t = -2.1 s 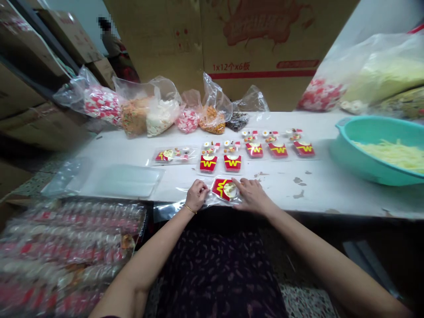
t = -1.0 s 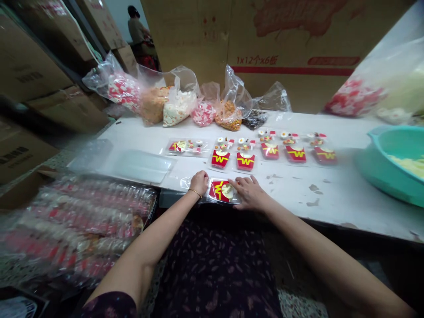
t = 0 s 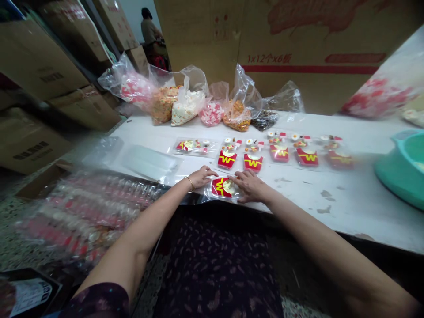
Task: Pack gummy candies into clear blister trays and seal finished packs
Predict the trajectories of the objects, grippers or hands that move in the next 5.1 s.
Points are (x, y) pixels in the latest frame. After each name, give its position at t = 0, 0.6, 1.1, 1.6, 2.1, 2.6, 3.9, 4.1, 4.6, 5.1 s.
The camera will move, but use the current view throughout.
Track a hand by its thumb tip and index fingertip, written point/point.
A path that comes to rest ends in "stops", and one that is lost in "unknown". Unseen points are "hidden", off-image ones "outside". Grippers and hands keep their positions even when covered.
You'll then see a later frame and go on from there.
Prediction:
clear blister tray of gummies with red fries card: (233, 188) (240, 193) (243, 192) (238, 190) stops
clear plastic sleeve: (193, 184) (207, 186) (211, 186) (208, 184) (214, 188) (217, 188) (226, 187) (225, 188) (232, 188) (233, 188)
left hand: (210, 180)/(217, 178) (236, 186)/(238, 190) (232, 181)/(235, 181) (211, 176)/(213, 176) (221, 186)/(232, 182) (222, 180)/(227, 181) (217, 175)/(217, 173) (216, 174)/(216, 176) (222, 195)/(229, 190) (223, 190)/(225, 189)
right hand: (238, 200)/(228, 177) (247, 206)/(237, 179) (245, 206)/(241, 178) (242, 205)/(238, 178) (241, 206)/(237, 178) (243, 203)/(240, 178) (262, 191)/(260, 192) stops

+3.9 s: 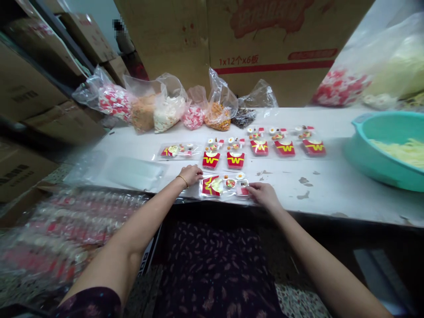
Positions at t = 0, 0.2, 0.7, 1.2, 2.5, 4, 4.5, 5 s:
clear blister tray of gummies with red fries card: (225, 185) (224, 187) (225, 187) (224, 186) (205, 187) (174, 148) stops
clear blister tray of gummies with red fries card: (212, 155) (212, 155) (212, 155) (212, 155) (212, 155) (203, 184) (255, 190) (249, 186)
clear plastic sleeve: (213, 186) (213, 188) (218, 187) (219, 186) (208, 187) (175, 150) stops
clear plastic sleeve: hidden hidden hidden hidden hidden (139, 175) (189, 179) (200, 185)
left hand: (203, 176)/(204, 174) (202, 175)/(203, 177) (209, 195)/(216, 190) (210, 190)/(211, 189) (204, 198)/(214, 175) (146, 177)/(146, 176) (211, 181)/(211, 183) (224, 181)/(222, 184)
right hand: (246, 186)/(245, 188) (246, 186)/(245, 187) (245, 186)/(244, 186) (245, 186)/(244, 186) (237, 191)/(235, 197) (207, 195)/(197, 174) (256, 201)/(259, 176) (248, 201)/(252, 176)

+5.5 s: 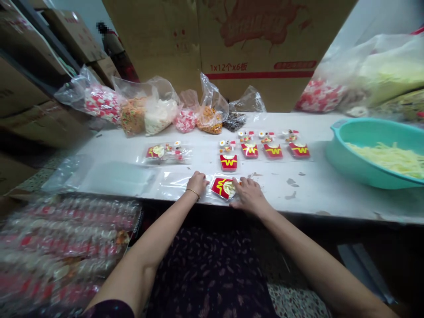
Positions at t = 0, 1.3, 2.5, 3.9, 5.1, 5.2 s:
clear blister tray of gummies with red fries card: (234, 190) (224, 193) (228, 194) (219, 195) (213, 192) (214, 192)
clear plastic sleeve: (185, 187) (180, 190) (182, 195) (177, 191) (173, 190) (172, 190)
left hand: (207, 181)/(206, 179) (196, 183)/(197, 186) (199, 188)/(200, 191) (194, 177)/(195, 180) (187, 183)/(189, 178) (186, 184)/(189, 180)
right hand: (232, 204)/(233, 178) (224, 207)/(224, 181) (226, 207)/(227, 182) (223, 207)/(216, 184) (216, 205)/(211, 181) (218, 204)/(212, 181)

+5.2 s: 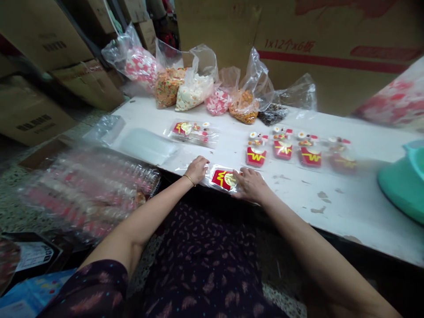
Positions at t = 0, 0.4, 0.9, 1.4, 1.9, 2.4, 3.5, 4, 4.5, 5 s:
clear blister tray of gummies with red fries card: (233, 182) (266, 190) (260, 187) (254, 188) (248, 192) (244, 189) (243, 189) (236, 186) (228, 182) (188, 130)
clear plastic sleeve: (191, 169) (194, 169) (206, 179) (203, 187) (206, 183) (201, 182) (214, 187) (223, 183) (228, 182) (188, 131)
left hand: (207, 167)/(210, 164) (204, 172)/(204, 172) (225, 178)/(225, 180) (224, 174)/(223, 172) (223, 170)/(224, 173) (219, 170)/(221, 171) (234, 183)/(235, 184) (243, 182)/(244, 184) (227, 156)/(230, 151) (158, 151)/(157, 146)
right hand: (234, 195)/(234, 171) (265, 201)/(269, 179) (257, 200)/(265, 176) (252, 203)/(256, 178) (250, 206)/(249, 181) (246, 204)/(243, 179) (245, 202)/(242, 174) (257, 185)/(256, 188) (251, 188)/(253, 173) (202, 148)/(199, 124)

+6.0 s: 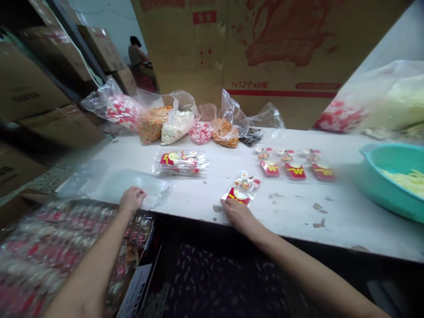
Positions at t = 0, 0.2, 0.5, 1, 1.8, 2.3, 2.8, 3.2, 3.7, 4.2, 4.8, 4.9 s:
clear blister tray of gummies with red fries card: (241, 191) (240, 197) (245, 198) (256, 208) (263, 204) (263, 201) (254, 209) (250, 217) (245, 215) (238, 214) (235, 206) (238, 202)
clear plastic sleeve: (139, 188) (141, 191) (189, 194) (206, 200) (205, 200) (206, 205) (204, 210) (205, 208) (204, 208) (212, 212) (235, 206) (240, 202)
left hand: (145, 194)/(144, 195) (149, 193)/(148, 195) (205, 199)/(203, 201) (230, 202)/(230, 204) (222, 199)/(224, 202) (225, 199)/(224, 201) (224, 197)/(224, 192) (221, 191)/(221, 195) (224, 206)/(230, 201) (237, 210)/(238, 213) (268, 203)/(271, 202) (266, 211)/(268, 193)
right hand: (229, 207)/(222, 200) (231, 217)/(222, 192) (252, 212)/(244, 187) (266, 228)/(260, 198) (268, 221)/(263, 194) (266, 218)/(265, 192) (261, 228)/(253, 199) (260, 235)/(247, 207) (258, 232)/(242, 203) (253, 223)/(248, 198) (264, 204)/(263, 210) (275, 192)/(271, 196)

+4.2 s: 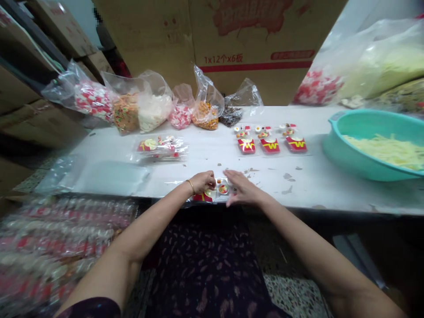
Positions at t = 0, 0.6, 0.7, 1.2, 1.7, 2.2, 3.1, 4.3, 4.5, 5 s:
clear blister tray of gummies with red fries card: (215, 191) (211, 183) (214, 180) (213, 159) (212, 152) stops
clear blister tray of gummies with red fries card: (245, 140) (245, 140) (245, 140) (252, 151) (249, 167) (232, 175) (241, 183) (228, 187) (225, 188) (220, 192)
clear blister tray of gummies with red fries card: (268, 140) (268, 140) (268, 140) (277, 149) (283, 166) stops
clear plastic sleeve: (191, 192) (211, 184) (216, 180) (214, 159) (214, 152) stops
clear plastic sleeve: hidden hidden hidden hidden hidden (118, 178) (181, 188) (182, 192) (183, 193) (182, 190)
left hand: (214, 188)/(214, 190) (240, 178)/(243, 176) (239, 185)/(240, 168) (223, 164)/(228, 158) (161, 167)/(157, 159) (136, 182)/(135, 182) (198, 181)/(199, 185) (203, 179)/(203, 176) (200, 178)/(201, 180) (199, 180)/(204, 174)
right hand: (227, 197)/(224, 176) (238, 179)/(237, 184) (248, 167)/(246, 171) (258, 169)/(260, 159) (244, 187)/(240, 183) (232, 189)/(228, 167) (239, 194)/(237, 172) (230, 201)/(222, 178) (229, 202)/(219, 180) (229, 206)/(213, 185)

